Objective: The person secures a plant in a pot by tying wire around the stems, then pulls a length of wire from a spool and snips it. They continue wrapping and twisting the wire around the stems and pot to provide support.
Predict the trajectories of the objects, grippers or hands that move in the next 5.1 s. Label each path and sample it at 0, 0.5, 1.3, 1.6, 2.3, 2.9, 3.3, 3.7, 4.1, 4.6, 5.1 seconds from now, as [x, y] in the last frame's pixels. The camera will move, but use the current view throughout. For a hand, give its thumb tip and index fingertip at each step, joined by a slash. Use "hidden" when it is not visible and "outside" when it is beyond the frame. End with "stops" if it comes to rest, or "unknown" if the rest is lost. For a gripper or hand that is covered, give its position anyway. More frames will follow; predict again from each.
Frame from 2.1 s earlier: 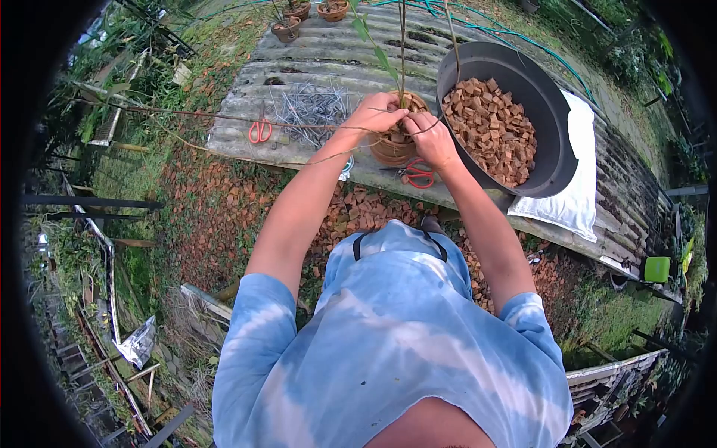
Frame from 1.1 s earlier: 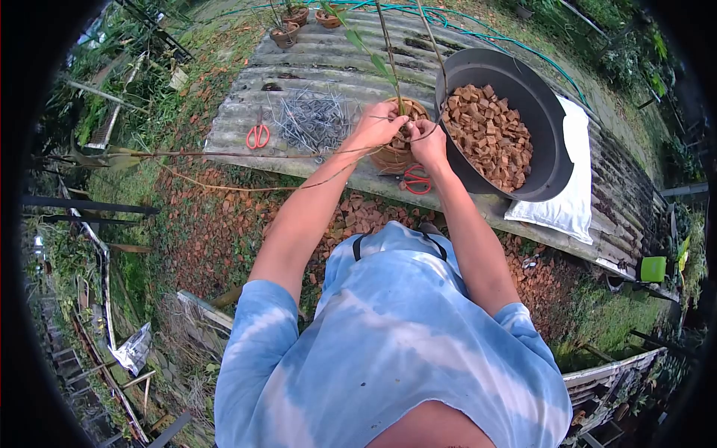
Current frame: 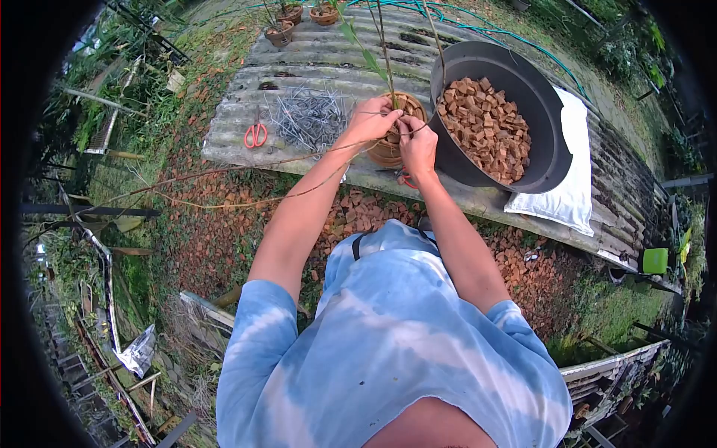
long-stemmed orchid plant: [390, 83] [401, 85] [401, 82] [402, 81] [399, 83] [393, 83] [401, 82] stops

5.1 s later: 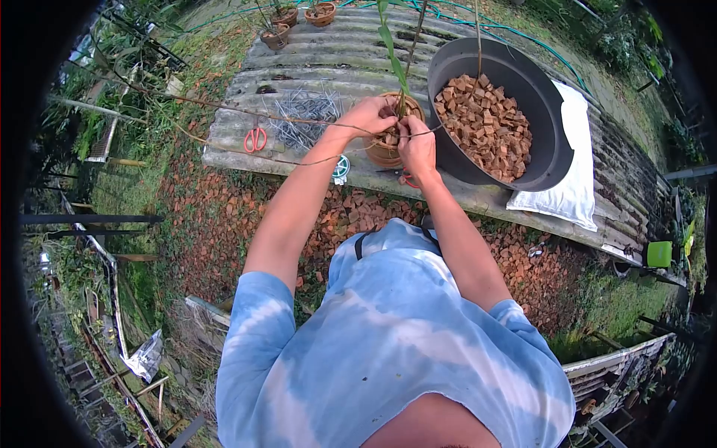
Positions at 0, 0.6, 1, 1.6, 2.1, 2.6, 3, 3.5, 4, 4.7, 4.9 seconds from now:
long-stemmed orchid plant: [402, 83] [391, 85] [396, 84] [394, 82] [396, 82] [397, 81] [393, 80] stops

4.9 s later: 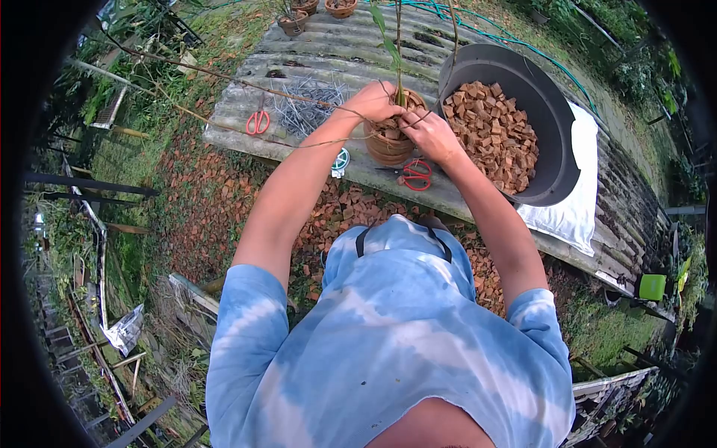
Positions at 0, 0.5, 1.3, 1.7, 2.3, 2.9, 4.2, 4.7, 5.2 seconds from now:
right hand: [410, 132]/[402, 122] [410, 129]/[404, 118] [404, 122]/[406, 119] [405, 116]/[411, 120] [406, 114]/[410, 117] [404, 115]/[410, 121] [412, 124]/[406, 118] [402, 119]/[405, 124] [401, 119]/[401, 116]

